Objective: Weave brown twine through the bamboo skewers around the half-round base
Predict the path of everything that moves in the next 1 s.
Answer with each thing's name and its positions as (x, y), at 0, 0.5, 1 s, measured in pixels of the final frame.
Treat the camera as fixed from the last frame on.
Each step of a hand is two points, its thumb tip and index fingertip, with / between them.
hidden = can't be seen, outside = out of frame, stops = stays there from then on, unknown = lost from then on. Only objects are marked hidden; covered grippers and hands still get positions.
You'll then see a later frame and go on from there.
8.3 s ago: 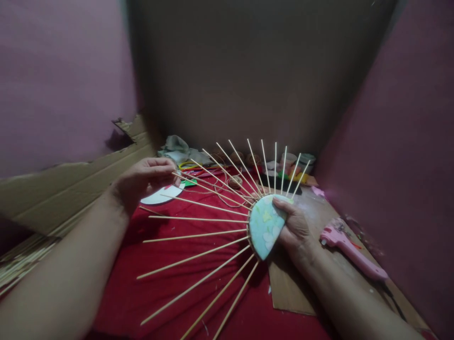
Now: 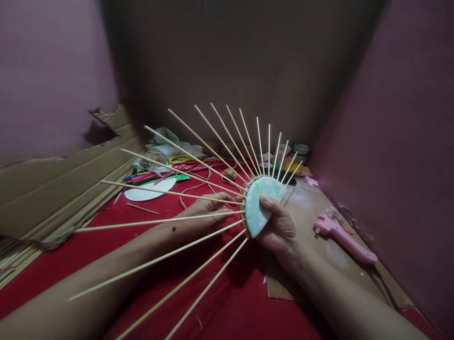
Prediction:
half-round base with bamboo skewers: (260, 201) (265, 196) (271, 191)
brown twine strand: (195, 189) (212, 187) (210, 181)
left hand: (239, 212)/(244, 208) (204, 194)/(199, 200) (173, 176)/(168, 180)
right hand: (259, 200)/(256, 190) (264, 194)/(264, 184) (267, 190)/(271, 179)

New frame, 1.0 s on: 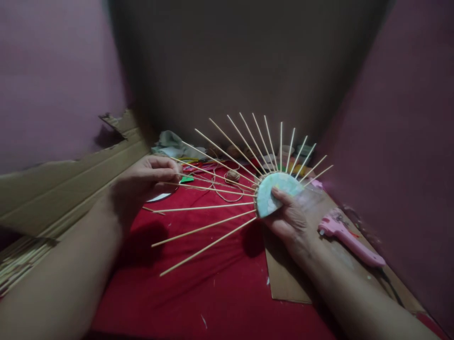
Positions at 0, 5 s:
half-round base with bamboo skewers: (275, 192) (280, 184)
right hand: (271, 191)/(274, 179) (275, 179)/(280, 174)

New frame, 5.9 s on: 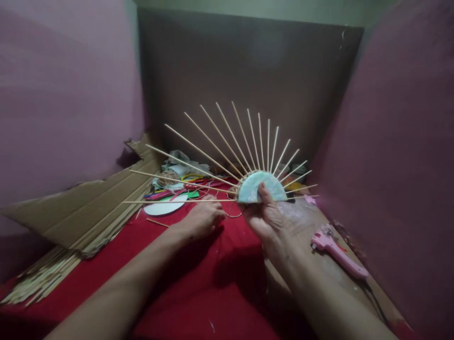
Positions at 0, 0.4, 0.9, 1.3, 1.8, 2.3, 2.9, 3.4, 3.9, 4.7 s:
half-round base with bamboo skewers: (260, 187) (260, 191) (250, 192) (248, 191) (238, 189) (234, 190) (232, 193) (235, 193) (247, 199) (258, 197)
brown twine strand: (228, 212) (230, 214) (222, 203) (227, 209) (229, 213) (225, 212) (225, 210) (226, 211) (228, 222) (220, 202)
left hand: (218, 224)/(225, 226) (230, 209)/(236, 200) (229, 202)/(228, 206) (228, 200)/(228, 206) (218, 194)/(210, 203) (216, 192)/(208, 200) (218, 194)/(214, 200) (220, 196)/(216, 204) (230, 205)/(228, 213) (220, 204)/(219, 209)
right hand: (256, 182)/(259, 177) (255, 187)/(254, 188) (244, 187)/(243, 190) (245, 189)/(240, 190) (260, 188)/(256, 186) (255, 194)/(255, 191) (251, 198)/(253, 192) (253, 196)/(252, 194) (239, 204)/(237, 203) (243, 202)/(242, 202)

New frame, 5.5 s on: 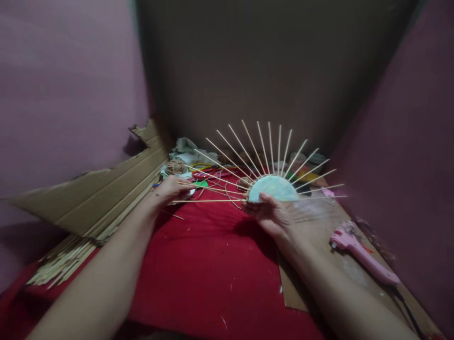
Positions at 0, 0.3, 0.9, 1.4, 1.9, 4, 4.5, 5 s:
half-round base with bamboo skewers: (272, 189) (257, 196) (252, 199) (262, 195) (266, 195) (250, 202) (250, 202) (254, 199)
right hand: (259, 194)/(259, 193) (252, 205)/(251, 202) (248, 210)/(246, 206) (254, 203)/(254, 202) (254, 201)/(256, 201) (245, 215)/(240, 203) (245, 216)/(244, 206) (247, 212)/(246, 203)

